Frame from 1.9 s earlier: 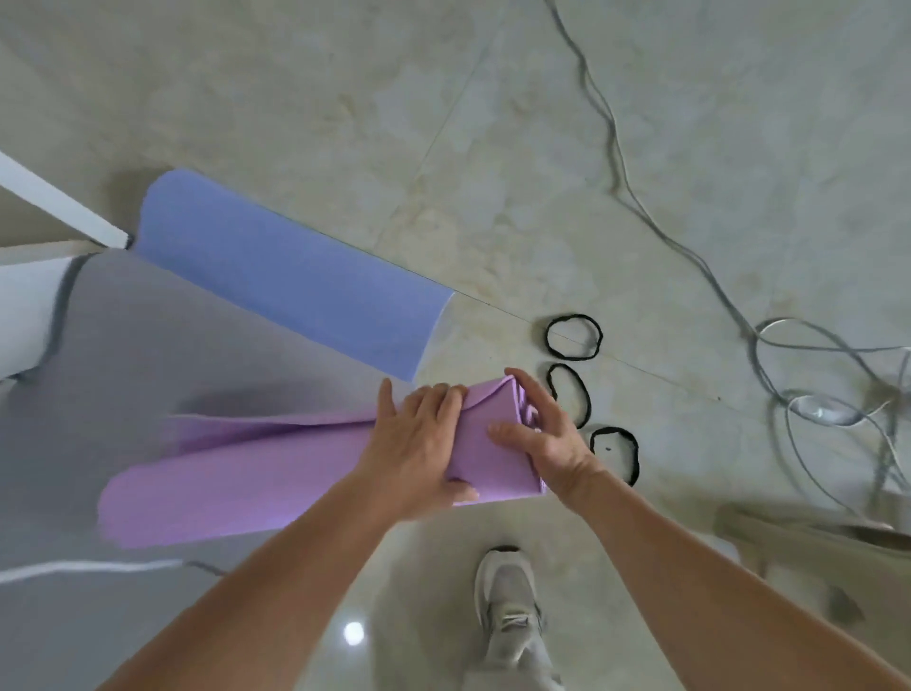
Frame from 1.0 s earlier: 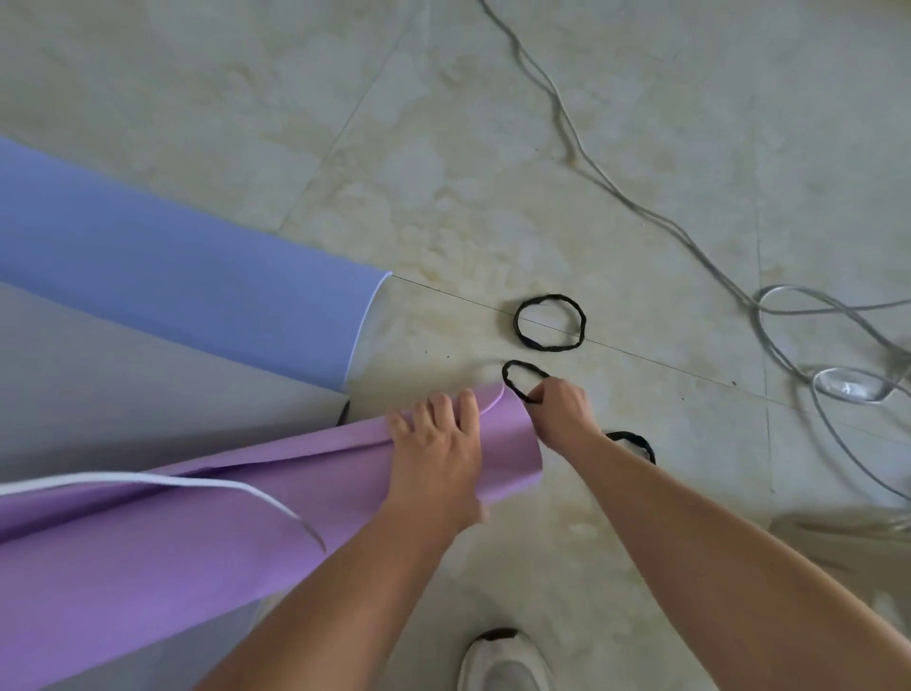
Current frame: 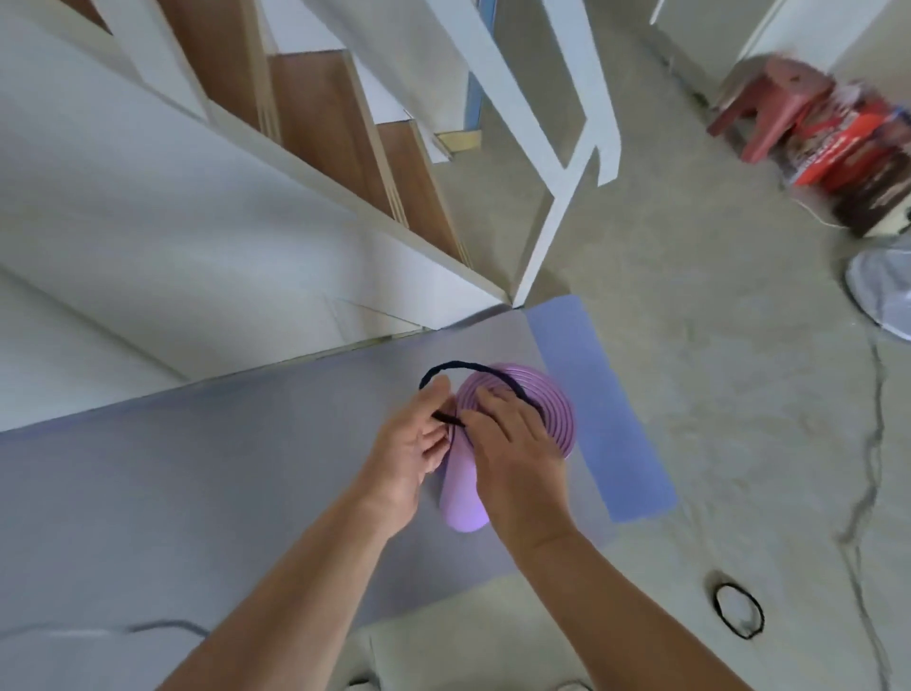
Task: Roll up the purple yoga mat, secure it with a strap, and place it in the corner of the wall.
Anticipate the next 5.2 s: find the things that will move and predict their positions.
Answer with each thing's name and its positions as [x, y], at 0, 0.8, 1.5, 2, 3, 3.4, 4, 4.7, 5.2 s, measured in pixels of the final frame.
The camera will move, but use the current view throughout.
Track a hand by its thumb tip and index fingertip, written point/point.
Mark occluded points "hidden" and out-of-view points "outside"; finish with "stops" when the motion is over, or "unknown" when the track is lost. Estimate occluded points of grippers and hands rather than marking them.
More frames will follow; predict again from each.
purple yoga mat: [491, 435] [491, 457] [505, 465] [520, 475] [504, 440] [522, 440] [539, 465] [535, 426] [523, 458]
black elastic strap loop: [477, 388] [484, 423] [499, 423] [488, 407] [507, 467] [525, 460] [523, 515] [524, 450] [514, 482]
left hand: [464, 400]/[473, 412] [453, 422]/[450, 413] [499, 432]/[486, 456] [518, 444]/[477, 457] [487, 391]/[454, 432] [473, 424]/[480, 430] [473, 476]/[473, 469] [482, 418]/[476, 425] [492, 455]/[510, 415]
right hand: [479, 428]/[470, 413] [470, 454]/[465, 454] [524, 434]/[514, 428] [518, 406]/[502, 396] [525, 486]/[520, 491] [555, 461]/[549, 461] [584, 484]/[578, 484] [563, 446]/[559, 454] [527, 474]/[540, 427]

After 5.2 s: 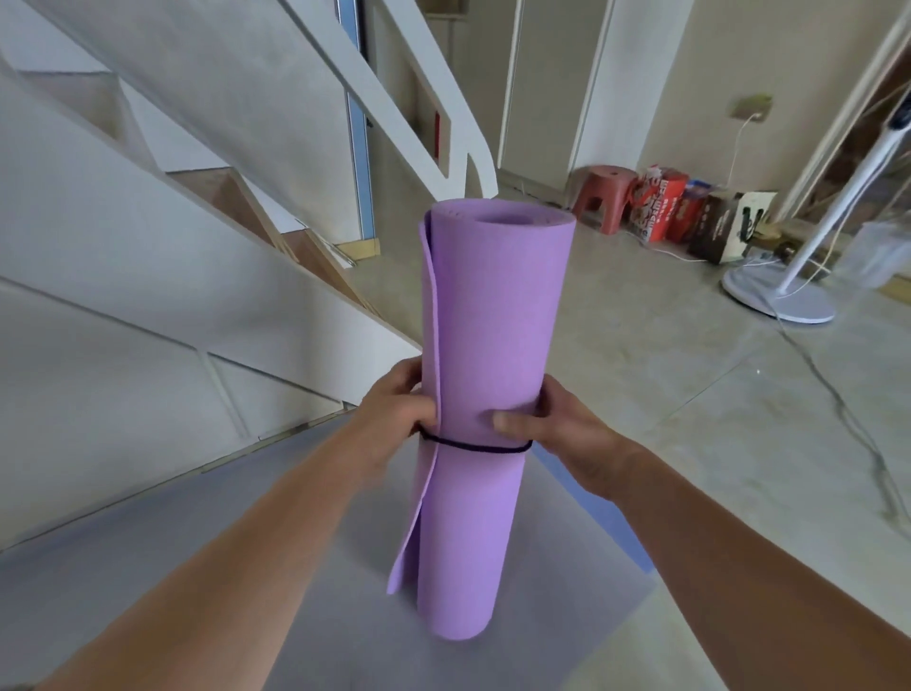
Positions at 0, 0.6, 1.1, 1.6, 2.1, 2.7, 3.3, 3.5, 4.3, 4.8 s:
purple yoga mat: [481, 420] [471, 428] [469, 432] [458, 423] [451, 419] [454, 439] [435, 419] [444, 419] [449, 361] hidden
black elastic strap loop: [477, 447] [466, 492] [437, 498] [445, 499] [443, 484] [442, 502] [395, 480] [392, 469] [449, 450] hidden
left hand: [436, 423]/[448, 372] [467, 439]/[444, 390] [433, 377]/[434, 362] [390, 287]/[404, 343] [396, 170]/[438, 249] [442, 203]/[443, 225] [395, 201]/[383, 220] [411, 203]/[399, 217] [431, 268]/[407, 283] unknown
right hand: [491, 430]/[492, 379] [462, 477]/[478, 405] [463, 518]/[485, 416] [418, 216]/[427, 189] [443, 192]/[435, 196] [461, 487]/[492, 388] [389, 474]/[489, 408] [397, 490]/[503, 434] [509, 184]/[463, 251] unknown

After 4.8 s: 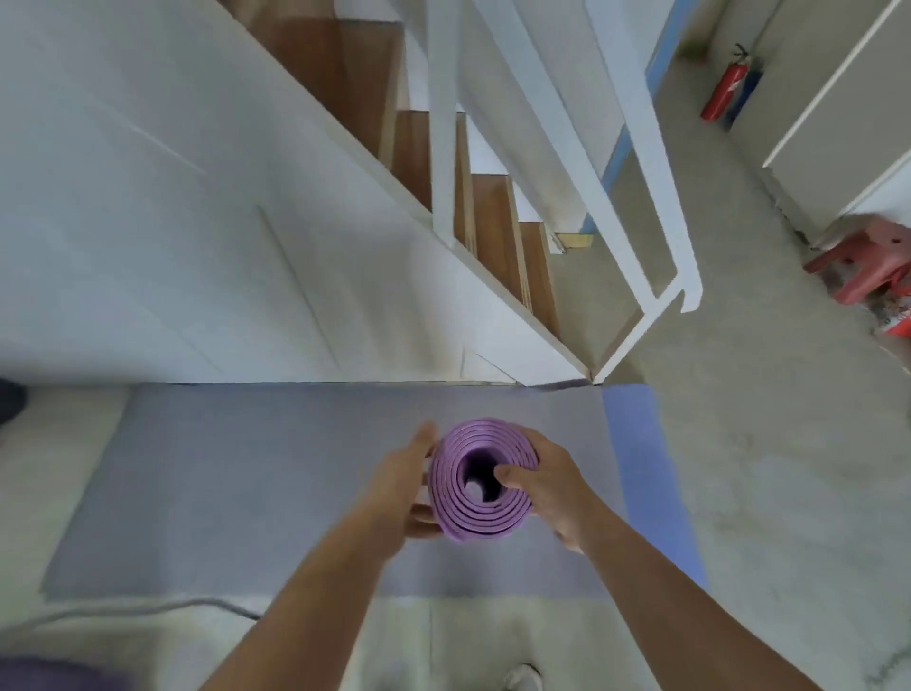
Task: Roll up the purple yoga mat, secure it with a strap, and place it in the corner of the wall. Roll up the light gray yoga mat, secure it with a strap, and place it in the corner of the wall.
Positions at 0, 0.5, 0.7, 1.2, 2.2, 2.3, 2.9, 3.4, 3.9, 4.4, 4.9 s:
purple yoga mat: [483, 480] [243, 424] [135, 436] outside outside outside [11, 372] [9, 358] outside outside outside
black elastic strap loop: [399, 493] [174, 456] [45, 434] outside hidden hidden hidden hidden outside outside outside
left hand: [437, 425]/[457, 461] outside/[91, 441] outside outside outside outside outside outside outside outside outside
right hand: [495, 478]/[495, 435] [41, 435]/[5, 380] outside outside outside outside outside outside outside outside outside

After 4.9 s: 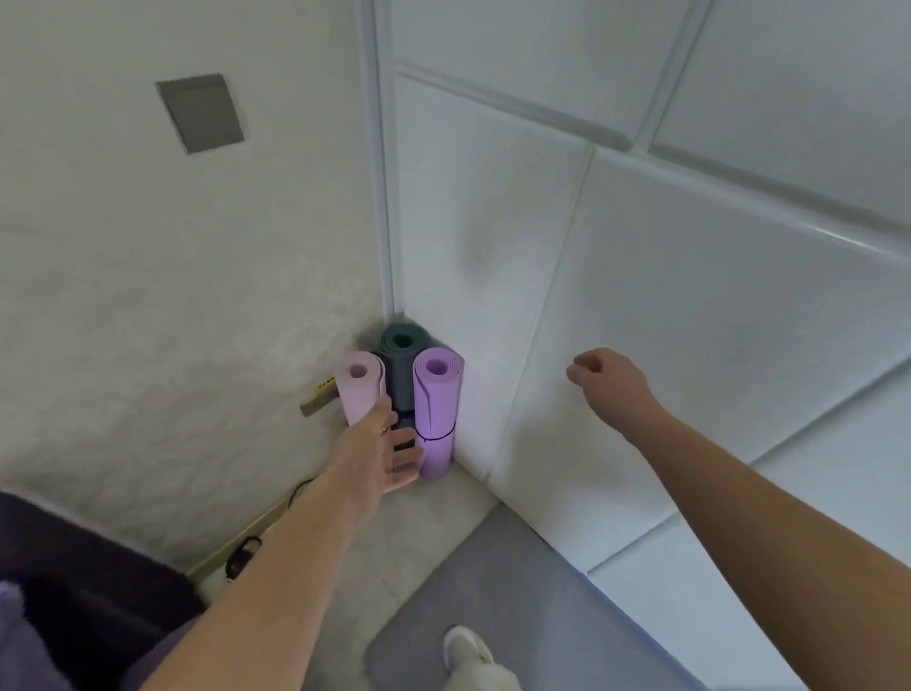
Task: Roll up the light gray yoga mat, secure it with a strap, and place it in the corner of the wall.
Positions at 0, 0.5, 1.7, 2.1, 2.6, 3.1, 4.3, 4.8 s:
left hand: [388, 401]/[402, 422] [757, 351]/[756, 379] unknown
right hand: [571, 366]/[577, 362] [833, 370]/[836, 358] unknown

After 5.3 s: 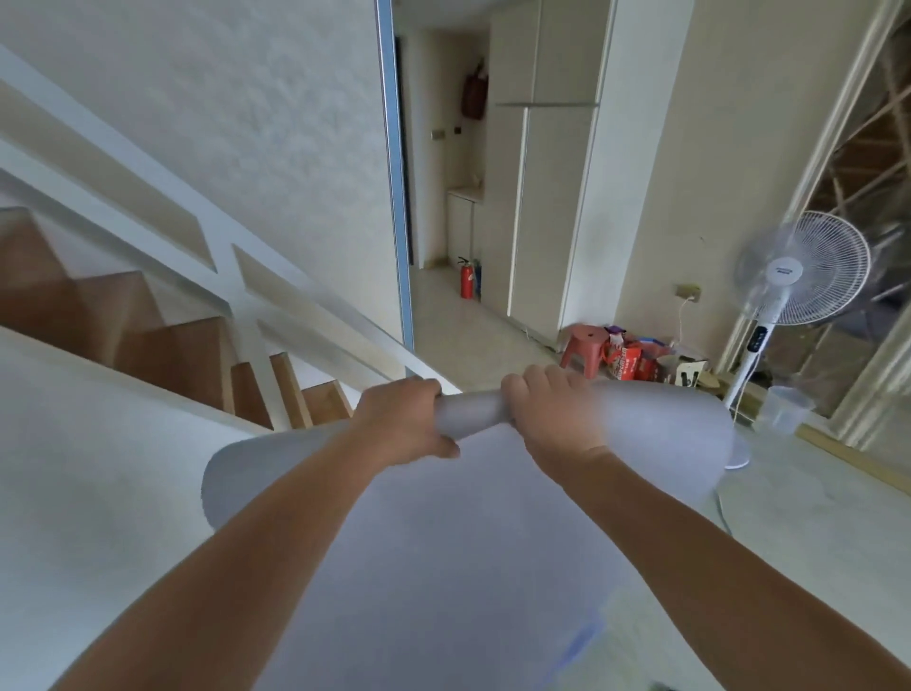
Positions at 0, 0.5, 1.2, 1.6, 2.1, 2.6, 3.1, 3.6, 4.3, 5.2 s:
light gray yoga mat: [463, 513] [434, 472] [401, 606] [402, 643] [408, 676] outside outside outside outside outside
left hand: [460, 446]/[434, 409] [394, 401]/[372, 345] [344, 541]/[341, 488] [379, 602]/[376, 573] [383, 598]/[384, 567] [383, 625]/[399, 597] [398, 667]/[420, 626] [410, 685]/[430, 634] [407, 674]/[405, 631] outside/[376, 638]
right hand: [548, 436]/[530, 399] [505, 356]/[478, 334] [389, 527]/[402, 523] [426, 597]/[434, 538] [440, 602]/[436, 579] [456, 671]/[461, 658] outside/[471, 685] outside outside/[449, 621] outside/[409, 676]

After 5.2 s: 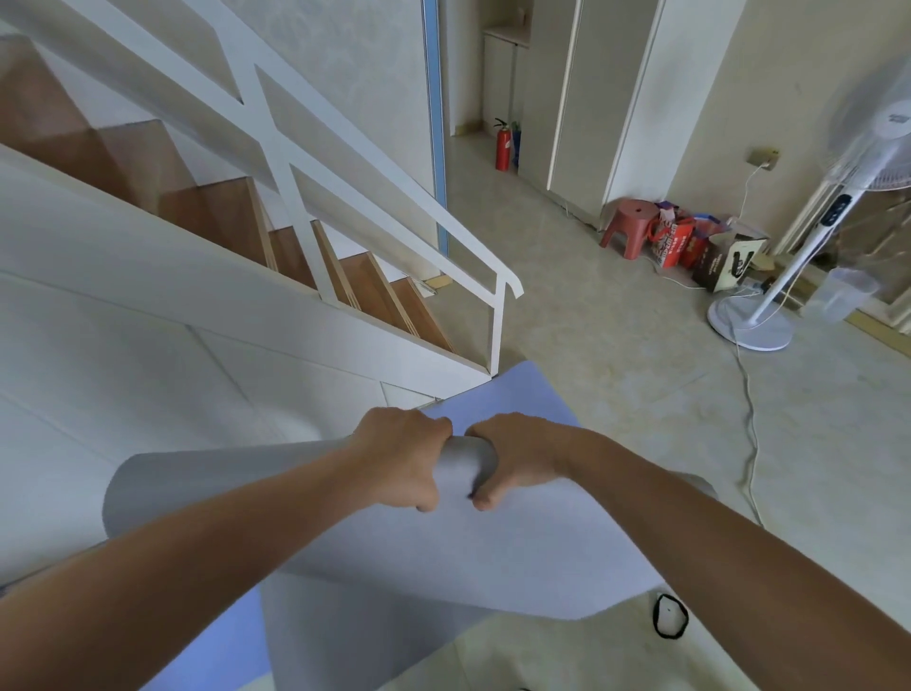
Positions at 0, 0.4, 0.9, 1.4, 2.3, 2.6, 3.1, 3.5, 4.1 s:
light gray yoga mat: [427, 534] [404, 494] [382, 450] [380, 433] [294, 231] [329, 315] [383, 451] [406, 485] [434, 512]
left hand: [427, 490]/[435, 437] [417, 449]/[421, 380] [393, 409]/[391, 332] [376, 367]/[369, 321] [254, 105]/[251, 40] [292, 247]/[284, 112] [372, 391]/[362, 336] [381, 459]/[366, 359] [411, 507]/[394, 449]
right hand: [471, 507]/[465, 465] [464, 442]/[460, 404] [438, 397]/[424, 351] [410, 373]/[375, 279] [351, 150]/outside [358, 230]/[346, 138] [428, 393]/[393, 305] [440, 445]/[421, 368] [478, 482]/[443, 424]

